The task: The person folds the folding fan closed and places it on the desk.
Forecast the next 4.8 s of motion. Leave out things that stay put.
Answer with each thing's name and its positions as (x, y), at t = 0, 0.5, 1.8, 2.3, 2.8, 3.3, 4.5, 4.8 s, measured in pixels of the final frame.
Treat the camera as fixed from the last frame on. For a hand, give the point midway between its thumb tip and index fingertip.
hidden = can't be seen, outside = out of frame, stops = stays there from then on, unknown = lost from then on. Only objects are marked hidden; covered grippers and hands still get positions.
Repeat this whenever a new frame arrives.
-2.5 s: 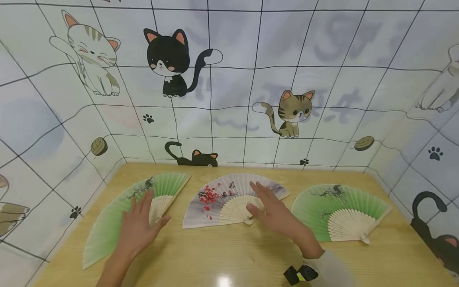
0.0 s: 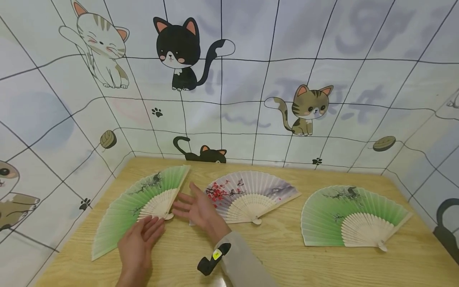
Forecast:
green folding fan: (142, 200) (140, 201) (141, 194) (157, 182) (191, 174) (227, 176) (246, 188) (246, 188)
left hand: (149, 217) (153, 221) (152, 213) (159, 210) (181, 200) (211, 202) (228, 214) (229, 215)
right hand: (193, 183) (192, 179) (190, 188) (192, 197) (219, 192) (253, 199) (273, 215) (272, 215)

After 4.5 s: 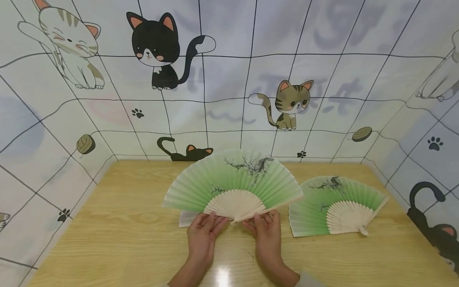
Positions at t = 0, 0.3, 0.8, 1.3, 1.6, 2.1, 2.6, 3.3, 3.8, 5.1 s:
right hand: (262, 210) (261, 211) (261, 210) (261, 208) (260, 209) (259, 209) (258, 209) (257, 210) (255, 210) (252, 213)

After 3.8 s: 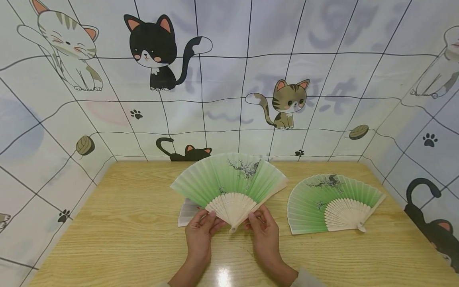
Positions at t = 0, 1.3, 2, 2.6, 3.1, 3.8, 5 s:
right hand: (253, 209) (250, 212) (248, 212) (247, 213) (246, 213) (245, 214) (242, 216)

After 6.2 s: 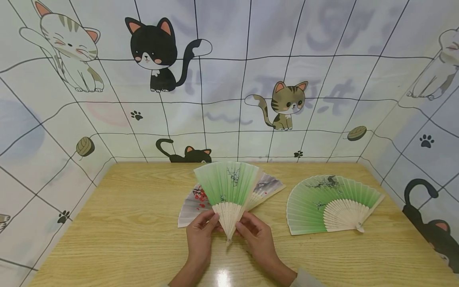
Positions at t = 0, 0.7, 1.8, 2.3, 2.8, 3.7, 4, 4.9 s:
green folding fan: (227, 198) (228, 199) (229, 203) (229, 204) stops

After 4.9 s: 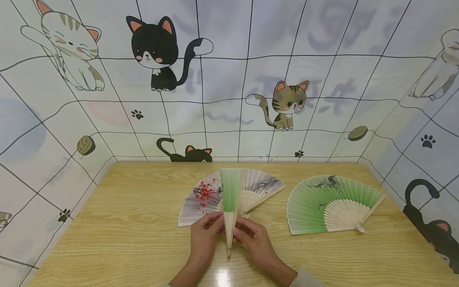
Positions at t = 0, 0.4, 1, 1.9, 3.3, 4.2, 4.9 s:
green folding fan: (230, 206) (231, 206) (231, 207) (229, 208) (183, 204) (149, 211) (148, 213)
left hand: (227, 215) (227, 215) (230, 216) (230, 217) (183, 211) (146, 216) (144, 219)
right hand: (234, 225) (234, 225) (235, 224) (236, 220) (191, 223) (153, 226) (152, 224)

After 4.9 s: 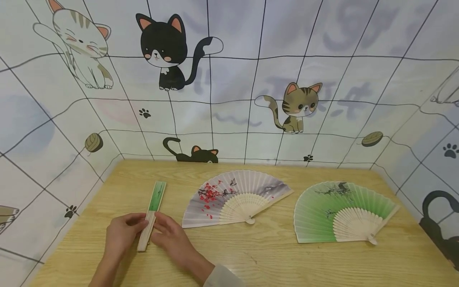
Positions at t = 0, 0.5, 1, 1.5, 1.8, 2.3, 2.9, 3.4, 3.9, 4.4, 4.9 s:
lilac folding fan with red blossoms: (237, 195) (237, 195) (237, 195) (237, 195) (237, 195) (237, 195) (237, 195) (243, 199) (245, 191) (243, 187) (239, 185)
left hand: (148, 219) (140, 214) (139, 212) (138, 208) (155, 207) (190, 209) (207, 215) (212, 217) (213, 218) (209, 211) (209, 205)
right hand: (156, 224) (151, 226) (151, 227) (162, 222) (194, 216) (250, 212) (269, 210) (268, 207) (273, 206) (269, 207) (264, 208)

